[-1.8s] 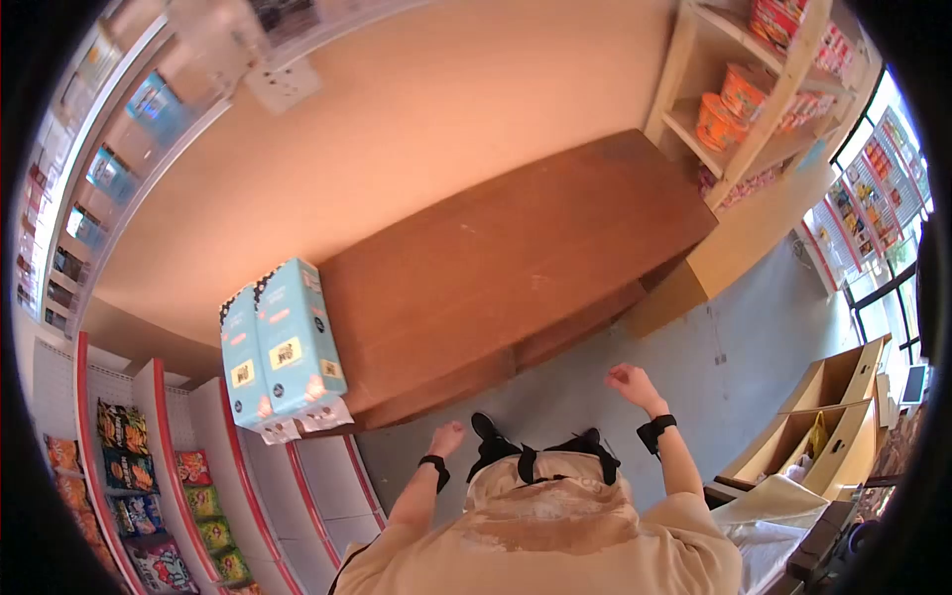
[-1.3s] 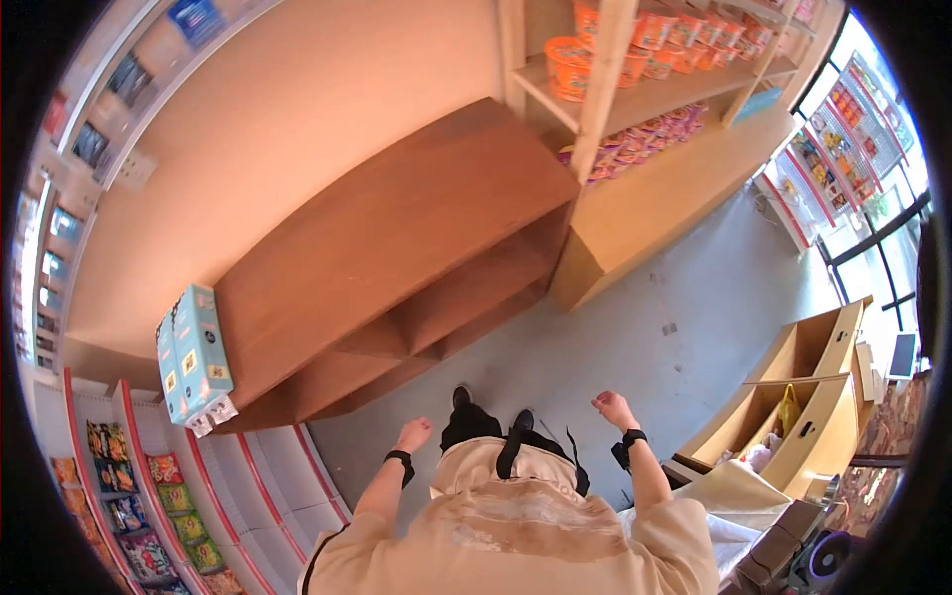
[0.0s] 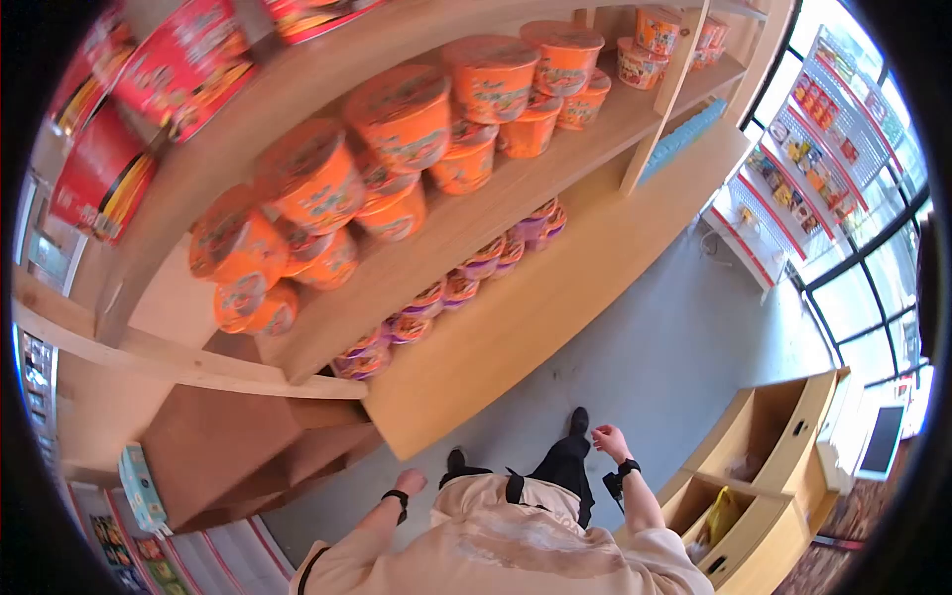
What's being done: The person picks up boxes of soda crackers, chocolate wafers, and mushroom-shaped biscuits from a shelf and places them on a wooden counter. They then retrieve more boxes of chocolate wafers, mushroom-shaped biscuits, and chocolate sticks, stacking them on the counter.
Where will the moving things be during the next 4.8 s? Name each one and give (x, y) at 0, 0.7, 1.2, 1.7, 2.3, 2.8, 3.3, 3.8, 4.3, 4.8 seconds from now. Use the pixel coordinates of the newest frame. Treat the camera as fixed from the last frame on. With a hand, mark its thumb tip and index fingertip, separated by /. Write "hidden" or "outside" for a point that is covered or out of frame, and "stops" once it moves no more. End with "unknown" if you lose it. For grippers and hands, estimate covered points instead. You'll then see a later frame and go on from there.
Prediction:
left hand: (422, 481)/(420, 482) (622, 293)/(616, 295) (701, 223)/(696, 224) (716, 216)/(709, 216) (768, 257)/(764, 258) (765, 269)/(761, 268) (777, 274)/(774, 273) unknown
right hand: (592, 430)/(592, 431) (700, 313)/(699, 319) (756, 252)/(754, 258) (759, 216)/(757, 219) (783, 221)/(781, 222) (794, 228)/(797, 230) (800, 224)/(805, 234) stops

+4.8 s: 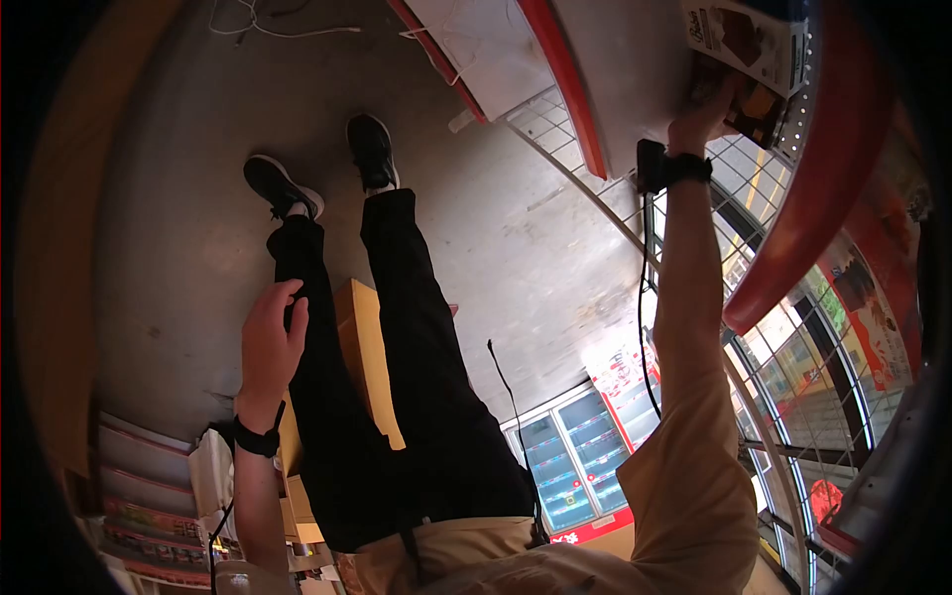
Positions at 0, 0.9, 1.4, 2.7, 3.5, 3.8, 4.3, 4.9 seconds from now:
dark red soda cracker boxes: (742, 103) (545, 517) hidden (139, 555) (106, 533) hidden hidden hidden
left hand: (302, 302)/(298, 285) (250, 560)/(218, 544) unknown
right hand: (724, 75)/(740, 104) (503, 375)/(521, 256) unknown

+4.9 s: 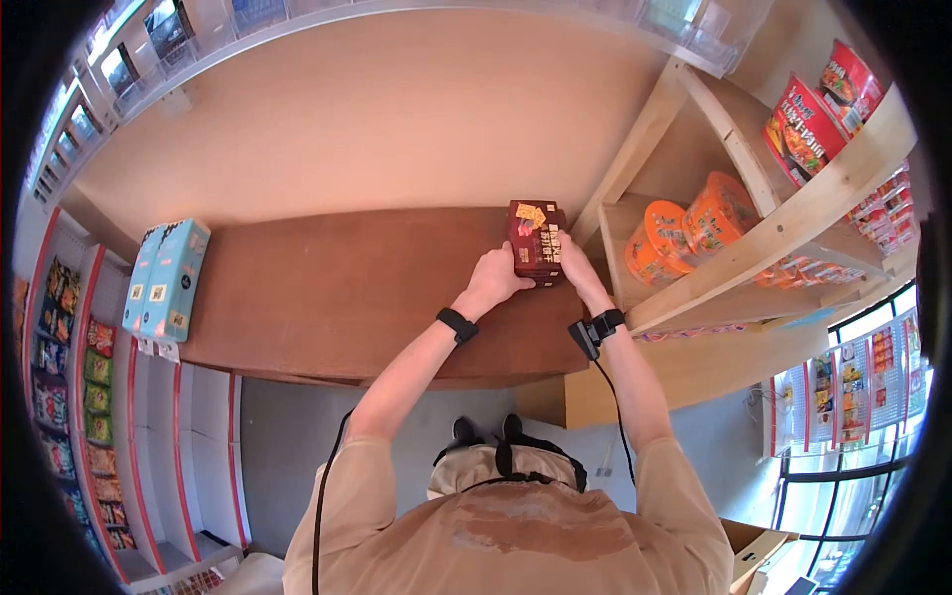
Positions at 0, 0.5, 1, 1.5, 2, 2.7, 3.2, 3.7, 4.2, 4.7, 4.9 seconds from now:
left hand: (531, 283)/(516, 254) (529, 281)/(515, 251) (508, 321)/(496, 306) (517, 445)/(512, 441) (620, 457)/(611, 454) (737, 408)/(732, 406) (726, 406)/(720, 406) (775, 400)/(771, 398) (799, 390)/(797, 388) (797, 409)/(793, 408) (796, 426)/(793, 425)
right hand: (564, 231)/(545, 239) (560, 230)/(543, 239) (577, 279)/(576, 276) (621, 410)/(616, 408) (705, 451)/(699, 451) (772, 426)/(766, 429) (790, 405)/(784, 407) (804, 414)/(799, 418) (820, 405)/(816, 408) (811, 415)/(807, 418) (811, 417)/(808, 419)

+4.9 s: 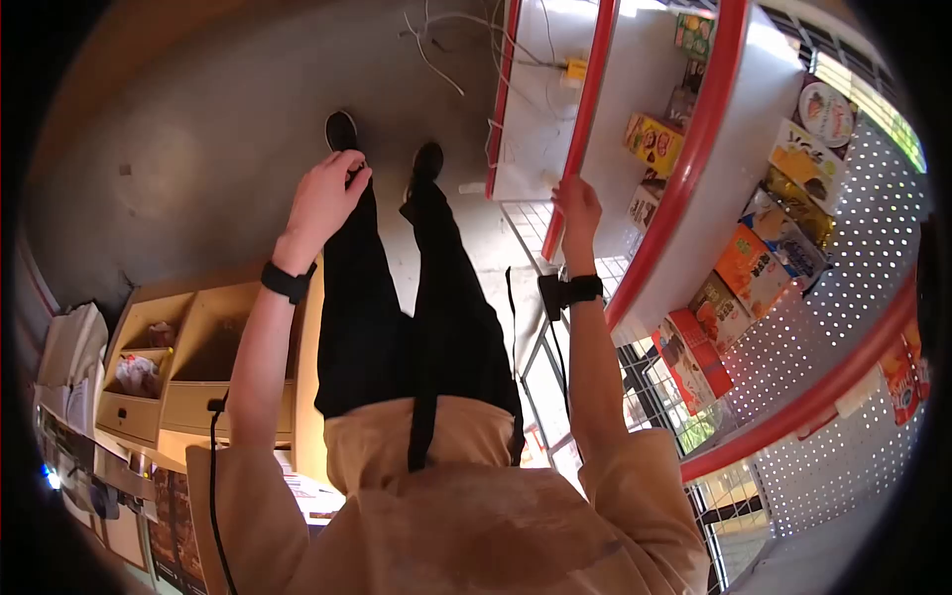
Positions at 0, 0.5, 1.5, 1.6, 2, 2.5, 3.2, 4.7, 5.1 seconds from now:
white chocolate wafer boxes: (646, 205) (646, 205) (642, 214) (644, 213) (626, 227) (532, 267) (145, 501) hidden hidden
left hand: (363, 167)/(357, 155) (412, 220)/(408, 209) (397, 212)/(395, 205) (396, 208)/(394, 201) (415, 207)/(413, 195) (426, 299)/(413, 261) (205, 470)/(107, 377) unknown
right hand: (574, 180)/(568, 177) (621, 203)/(627, 225) (647, 214)/(655, 210) (646, 215)/(653, 211) (626, 237)/(630, 226) (523, 279)/(517, 251) (170, 473)/(119, 315) unknown

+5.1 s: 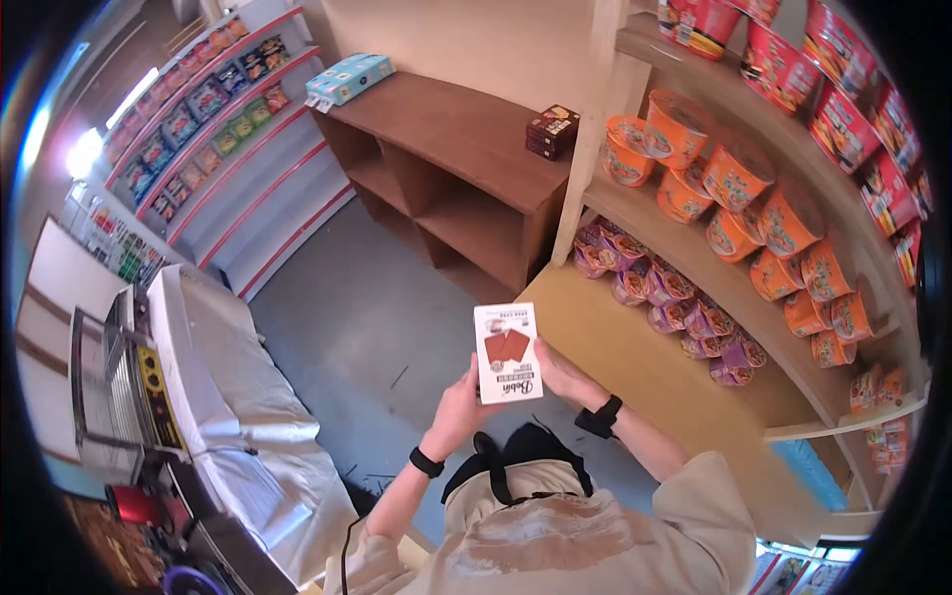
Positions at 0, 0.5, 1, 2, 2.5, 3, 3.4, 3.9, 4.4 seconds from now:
white chocolate wafer boxes: (507, 353) (500, 203) (517, 171) (524, 158) stops
left hand: (506, 401)/(482, 352) (489, 244)/(480, 200) (493, 204)/(502, 169) (502, 180)/(506, 160) (493, 175)/(493, 159) (456, 250)/(453, 249) (453, 313)/(449, 309) (542, 384)/(536, 380) (676, 456)/(672, 450)
right hand: (538, 342)/(523, 338) (526, 201)/(505, 210) (550, 178)/(531, 192) (552, 168)/(557, 174) (554, 172)/(553, 183) (527, 260)/(528, 272) (559, 330)/(559, 340) (624, 498)/(617, 501) (682, 543)/(673, 544)

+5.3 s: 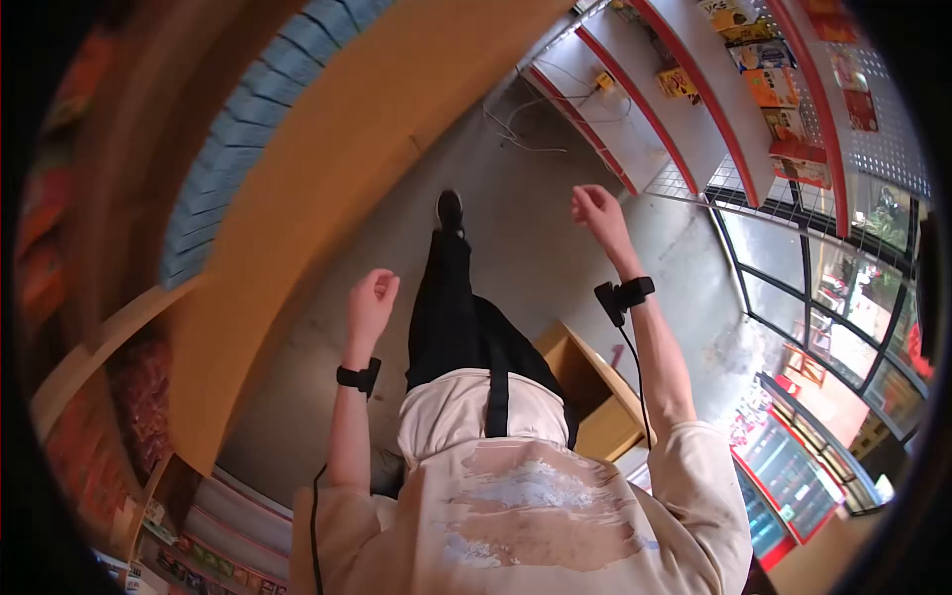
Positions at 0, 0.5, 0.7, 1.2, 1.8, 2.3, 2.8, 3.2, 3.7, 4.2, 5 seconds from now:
blue mushroom biscuit boxes: hidden hidden hidden (713, 94) (711, 96) (706, 109) (670, 175) (646, 280) (425, 459) (290, 506) (251, 552)
left hand: (396, 279)/(390, 275) (485, 202)/(478, 201) (522, 199)/(513, 196) (596, 216)/(591, 214) (608, 220)/(603, 217) (610, 218)/(603, 214) (631, 232)/(619, 225) (644, 317)/(585, 289) (474, 442)/(400, 456) (330, 496)/(290, 503) (270, 551)/(258, 546)
right hand: (576, 190)/(573, 194) (649, 124)/(649, 128) (667, 117)/(671, 123) (690, 102)/(700, 110) (697, 96)/(700, 90) (698, 111)/(703, 105) (670, 193)/(664, 186) (657, 315)/(629, 292) (474, 456)/(396, 412) (324, 496)/(271, 462) (264, 545)/(252, 529)

